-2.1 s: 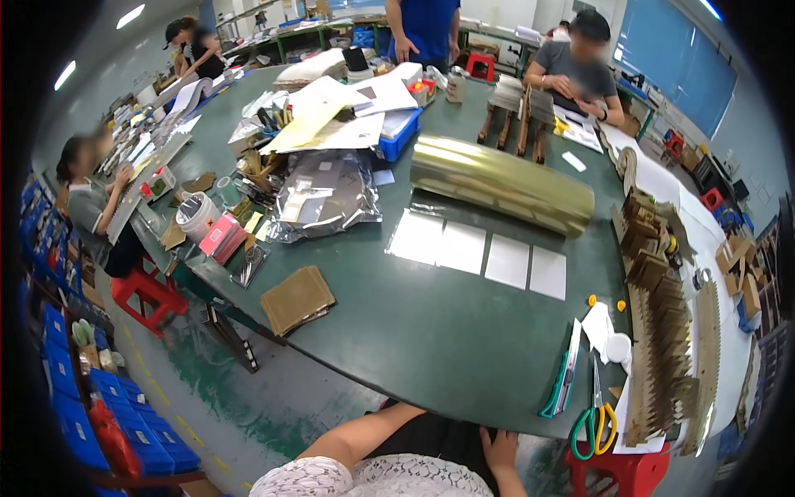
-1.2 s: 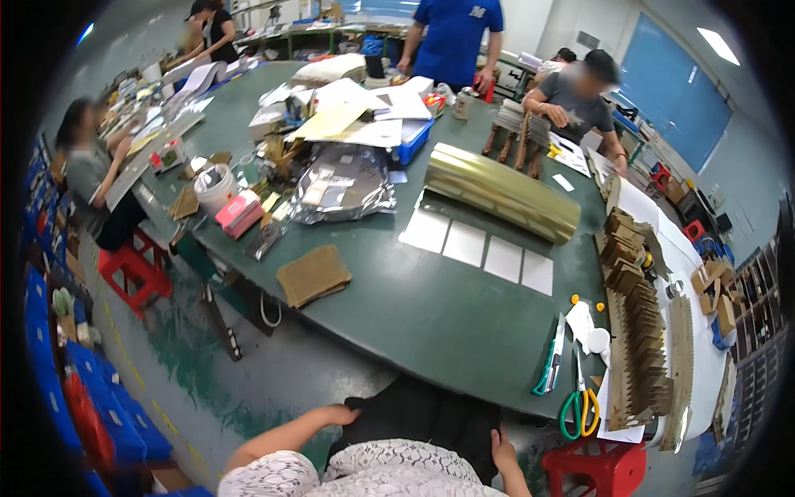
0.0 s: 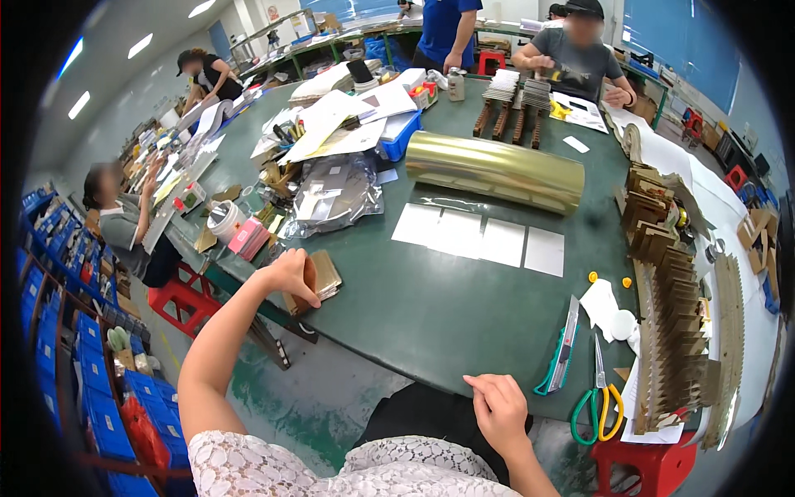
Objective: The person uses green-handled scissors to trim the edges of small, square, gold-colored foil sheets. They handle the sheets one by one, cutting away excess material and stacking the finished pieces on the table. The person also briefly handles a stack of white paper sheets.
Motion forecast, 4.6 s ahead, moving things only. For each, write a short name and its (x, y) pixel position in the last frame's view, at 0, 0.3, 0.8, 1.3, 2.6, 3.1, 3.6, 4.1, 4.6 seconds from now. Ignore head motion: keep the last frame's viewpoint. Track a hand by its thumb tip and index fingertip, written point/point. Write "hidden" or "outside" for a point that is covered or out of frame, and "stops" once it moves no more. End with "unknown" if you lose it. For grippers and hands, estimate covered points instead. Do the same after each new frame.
stack of small square gold-brown metallic sheets: (313, 280) (316, 280) (391, 299) (489, 372) (461, 366) (449, 368) stops
left hand: (317, 305)/(301, 264) (321, 305)/(302, 266) (379, 311)/(382, 269) (474, 404)/(497, 335) (451, 406)/(471, 332) (449, 407)/(461, 334) stops
right hand: (479, 389)/(473, 379) (481, 388)/(474, 377) (474, 390)/(478, 363) (479, 399)/(498, 361) (440, 397)/(479, 315) (425, 401)/(468, 316) (434, 407)/(475, 319) (441, 403)/(475, 323) (446, 404)/(478, 324)

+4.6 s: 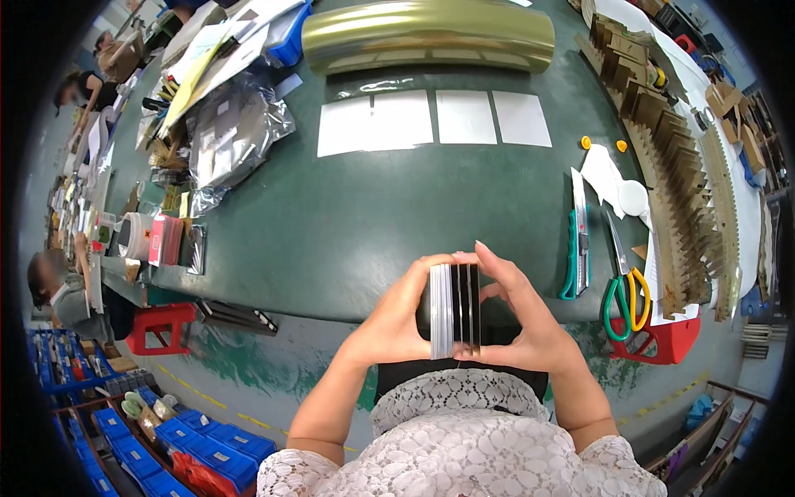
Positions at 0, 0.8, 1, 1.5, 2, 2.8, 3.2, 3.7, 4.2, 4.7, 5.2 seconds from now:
stack of small square gold-brown metallic sheets: (453, 311) (456, 304) (458, 305) (460, 304) (463, 305) (462, 303) (460, 303) (463, 307) (470, 311) (484, 315) (485, 299)
left hand: (467, 353)/(457, 260) (467, 346)/(459, 258) (467, 346)/(460, 258) (467, 346)/(461, 258) (468, 346)/(462, 261) (468, 346)/(458, 261) (467, 345)/(459, 264) (467, 348)/(464, 264) (471, 347)/(467, 264) (480, 348)/(476, 264) (476, 338)/(471, 259)
right hand: (467, 355)/(477, 245) (463, 351)/(477, 246) (464, 351)/(478, 246) (465, 352)/(479, 245) (468, 352)/(485, 244) (467, 352)/(486, 242) (466, 352)/(486, 242) (470, 352)/(489, 246) (464, 364)/(487, 251) (479, 365)/(503, 253) (471, 349)/(496, 240)

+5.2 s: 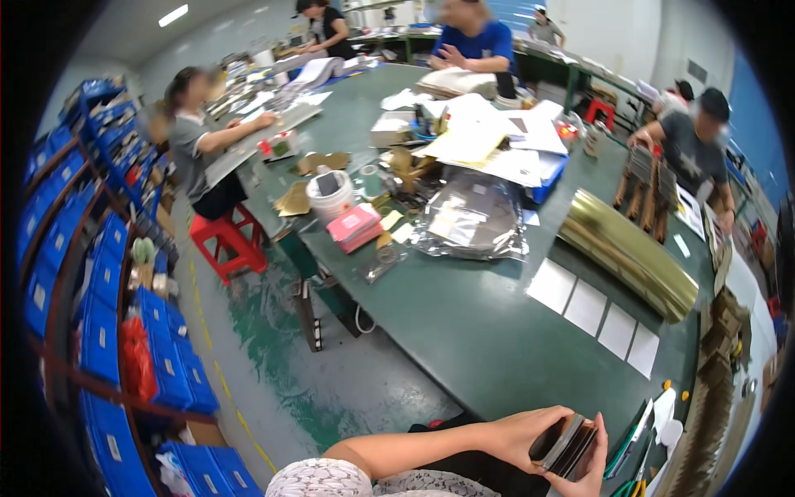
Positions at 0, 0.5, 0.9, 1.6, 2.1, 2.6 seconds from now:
stack of small square gold-brown metallic sheets: (568, 447) (569, 434) (562, 433) (547, 443) (551, 444) (554, 447)

